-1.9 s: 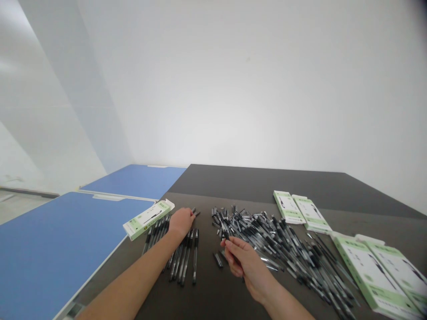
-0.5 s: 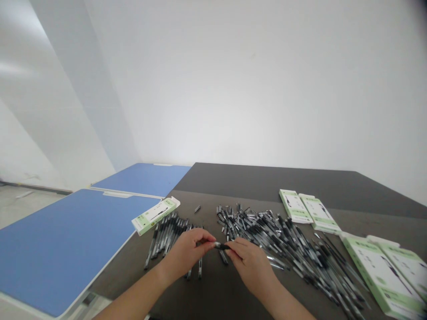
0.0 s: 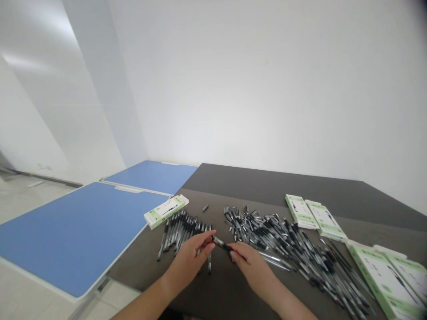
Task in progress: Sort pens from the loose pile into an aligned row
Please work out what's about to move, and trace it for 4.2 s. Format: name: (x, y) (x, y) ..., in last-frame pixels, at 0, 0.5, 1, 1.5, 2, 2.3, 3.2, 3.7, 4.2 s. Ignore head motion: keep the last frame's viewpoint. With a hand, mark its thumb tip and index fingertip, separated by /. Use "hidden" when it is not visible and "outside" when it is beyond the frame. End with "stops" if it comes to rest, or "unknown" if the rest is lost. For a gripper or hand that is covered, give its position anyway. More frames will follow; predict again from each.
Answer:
black-grip clear pen: (230, 250) (221, 249) (212, 248) (212, 248) (212, 248) (212, 248) (212, 248) hidden hidden
black-grip clear pen: hidden hidden hidden hidden (276, 244) (273, 226) (278, 231) (259, 242) (257, 243)
clear and black pen cap: (218, 242) (216, 235) (213, 229) (213, 229) (213, 229) (213, 229) hidden hidden hidden
thin ink refill: hidden hidden hidden hidden hidden hidden hidden (240, 212) (224, 215)
left hand: (211, 244)/(216, 234) (192, 252)/(197, 246) (193, 253)/(198, 247) (193, 253)/(199, 248) (193, 254)/(199, 249) (207, 240)/(212, 235) unknown

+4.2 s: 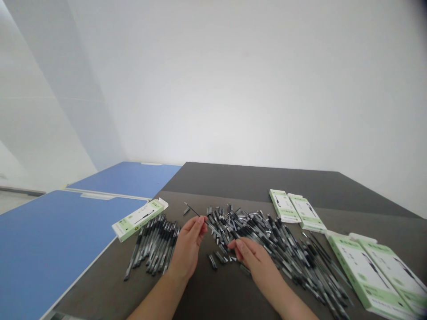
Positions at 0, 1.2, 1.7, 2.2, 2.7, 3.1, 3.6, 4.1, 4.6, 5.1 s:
black-grip clear pen: (239, 248) (243, 245) (245, 244) (246, 244) (235, 248) (232, 250) (228, 257) (229, 256) (231, 264) (229, 254)
small silver pen tip: hidden hidden hidden hidden (214, 230) (212, 237) (214, 241) (216, 239) stops
left hand: (205, 221)/(207, 221) (204, 221)/(205, 213) (217, 239)/(218, 241) (218, 242)/(219, 244) (214, 233)/(213, 231) (214, 239)/(213, 236) (219, 243)/(219, 243) (219, 241)/(223, 243) stops
right hand: (237, 241)/(230, 253) (242, 235)/(234, 243) (244, 233)/(236, 241) (243, 233)/(236, 241) (229, 247)/(229, 256) (230, 251)/(226, 255) (226, 252)/(219, 256) (222, 256)/(223, 256) (226, 250)/(220, 262) (222, 252)/(222, 257)

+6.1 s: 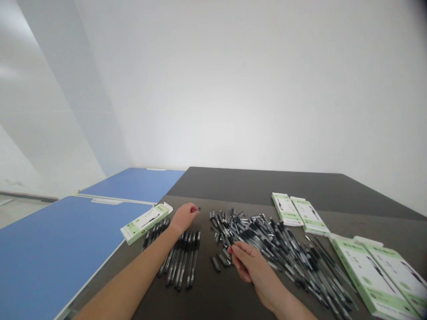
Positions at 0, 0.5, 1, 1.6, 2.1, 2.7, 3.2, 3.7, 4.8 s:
black-grip clear pen: (235, 252) (232, 254) (233, 254) (228, 259) (219, 273) (198, 249) (195, 250) (195, 250) hidden
clear and black pen cap: (198, 209) (212, 233) (212, 232) (218, 243) (207, 249) (197, 233) (198, 232) hidden hidden
left hand: (200, 212)/(200, 211) (210, 233)/(210, 231) (212, 232)/(209, 232) (222, 243)/(222, 244) (190, 267)/(199, 253) (188, 267)/(196, 255) (186, 268)/(195, 253) (210, 237)/(216, 233) (210, 242)/(215, 239)
right hand: (232, 245)/(229, 255) (227, 255)/(227, 265) (229, 255)/(228, 266) (224, 257)/(223, 269) (214, 266)/(209, 262) (198, 253)/(199, 241) (228, 253)/(223, 253) (260, 259)/(257, 263) (237, 227)/(240, 228)

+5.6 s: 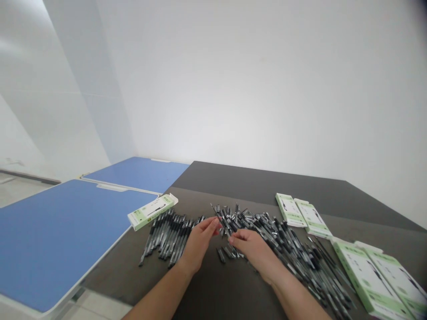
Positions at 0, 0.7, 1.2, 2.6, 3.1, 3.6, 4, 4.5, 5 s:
black-grip clear pen: (237, 239) (234, 243) (234, 243) (251, 230) (248, 230) (248, 230) (248, 231) (242, 234) (235, 241)
thin ink refill: (220, 220) (206, 220) (205, 220) hidden hidden hidden hidden hidden hidden
left hand: (218, 222)/(222, 221) (203, 217)/(205, 218) (203, 217)/(204, 217) (220, 227)/(220, 230) (220, 227)/(219, 231) (224, 228)/(225, 230) (222, 229)/(222, 233) (220, 219)/(221, 218) (216, 222)/(216, 221)
right hand: (229, 238)/(229, 245) (231, 244)/(235, 259) (231, 245)/(234, 258) (248, 225)/(243, 235) (244, 226)/(243, 239) (244, 227)/(243, 240) (244, 226)/(242, 239) (238, 231)/(236, 242) (232, 242)/(227, 244)

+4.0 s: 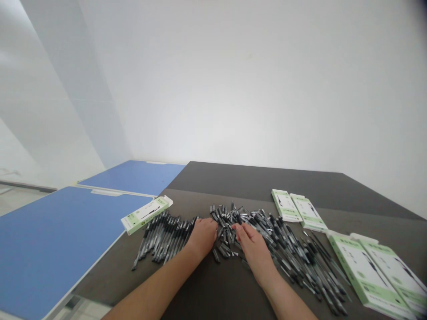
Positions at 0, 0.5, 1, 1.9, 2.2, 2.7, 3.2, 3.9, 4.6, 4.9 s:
black-grip clear pen: (242, 229) (235, 232) (227, 238) (225, 239) (225, 238) (228, 249) (226, 239) (233, 237) (232, 236) (227, 244)
clear and black pen cap: (216, 255) (216, 255) (216, 255) (216, 255) (216, 255) (216, 255) (216, 255) (214, 254) (209, 239) (198, 237)
small silver pen tip: hidden (214, 217) (212, 222) (215, 228) (215, 226) (215, 226) (216, 227) hidden hidden (211, 234)
left hand: (217, 229)/(217, 233) (213, 219)/(214, 218) (208, 222)/(209, 221) (216, 227)/(221, 229) (216, 227)/(222, 229) (215, 226)/(222, 228) (216, 227)/(223, 229) (216, 256)/(212, 259) (206, 246)/(211, 243) (199, 242)/(201, 240)
right hand: (237, 225)/(235, 238) (231, 231)/(229, 242) (226, 241)/(221, 243) (223, 238)/(221, 249) (220, 242)/(219, 243) (224, 236)/(217, 244) (220, 239)/(219, 242) (230, 230)/(226, 238) (225, 234)/(223, 239) (223, 245)/(217, 243)

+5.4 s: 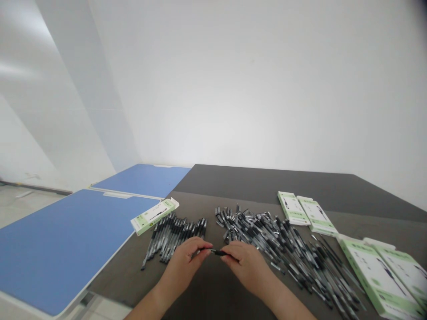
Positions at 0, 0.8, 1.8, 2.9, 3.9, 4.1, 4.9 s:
black-grip clear pen: (228, 254) (212, 250) (199, 234) (199, 234) (199, 234) (199, 234) hidden
black-grip clear pen: hidden hidden (265, 255) hidden hidden (249, 245) (242, 245)
clear and black pen cap: (213, 251) (212, 237) (208, 226) (208, 226) (208, 226) (208, 226) hidden
thin ink refill: hidden hidden hidden (267, 220) (245, 221) (231, 227) (209, 221)
left hand: (208, 251)/(213, 250) (194, 251)/(199, 245) (195, 252)/(200, 247) (224, 234)/(231, 231) (226, 235)/(232, 232) (228, 233)/(232, 230) (205, 219)/(208, 218)
right hand: (224, 258)/(218, 260) (213, 260)/(210, 245) (269, 258)/(269, 263) (268, 228)/(264, 227) (258, 238)/(258, 246) (242, 242)/(242, 252) (239, 240)/(237, 251)

